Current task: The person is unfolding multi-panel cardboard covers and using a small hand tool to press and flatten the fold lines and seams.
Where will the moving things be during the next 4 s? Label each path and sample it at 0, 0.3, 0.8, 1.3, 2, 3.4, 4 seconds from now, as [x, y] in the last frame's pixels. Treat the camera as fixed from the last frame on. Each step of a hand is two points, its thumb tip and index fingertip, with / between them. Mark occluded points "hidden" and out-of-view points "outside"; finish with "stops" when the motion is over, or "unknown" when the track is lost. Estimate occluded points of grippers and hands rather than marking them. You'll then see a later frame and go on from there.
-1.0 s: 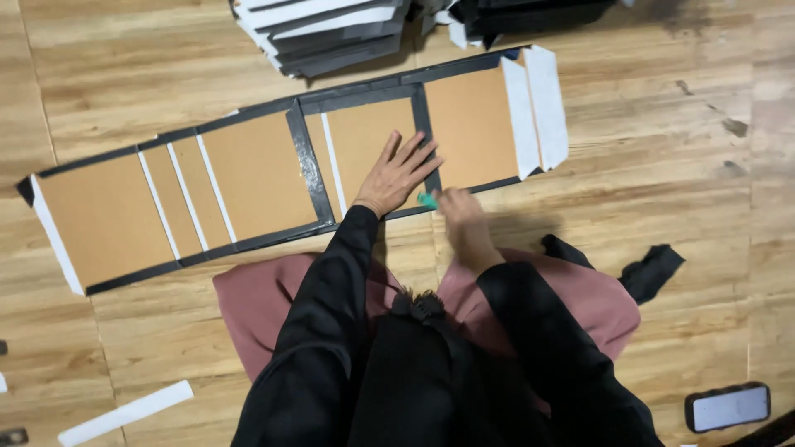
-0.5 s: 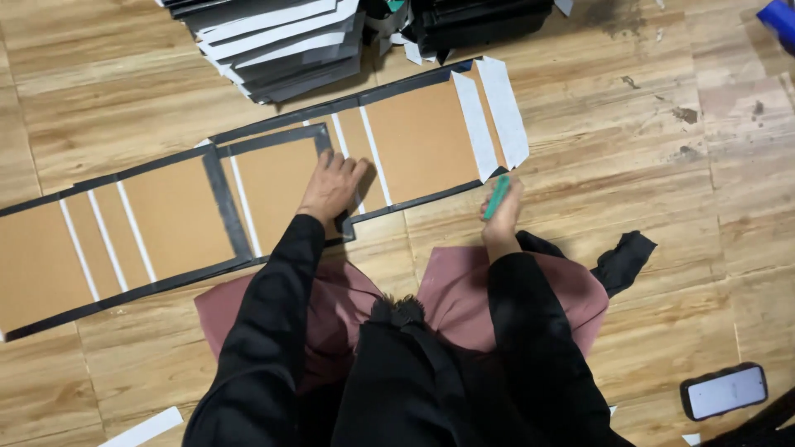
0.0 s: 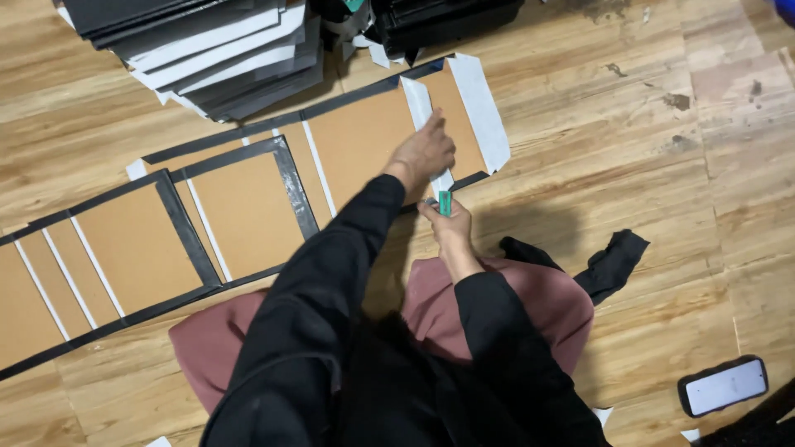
small green hand tool: [445, 202] [436, 204] [372, 106] [394, 201] [480, 201] [463, 170] [371, 103]
black-edged cardboard cover: [329, 161] [315, 161] [277, 179] stops
black-edged cardboard cover: [457, 124] [457, 124] [457, 124] [457, 124] [369, 167] [331, 163] [324, 157]
left hand: [425, 162]/[443, 158] [395, 180]/[413, 162] [380, 178]/[377, 177] [380, 180]/[395, 159] [374, 195]/[379, 187] [391, 182]/[401, 165] [385, 174]/[381, 171]
right hand: [420, 205]/[430, 206] [444, 199]/[443, 201] [378, 116]/[377, 102] [393, 208]/[397, 197] [467, 182]/[471, 192] [464, 181]/[467, 168] [377, 115]/[374, 98]

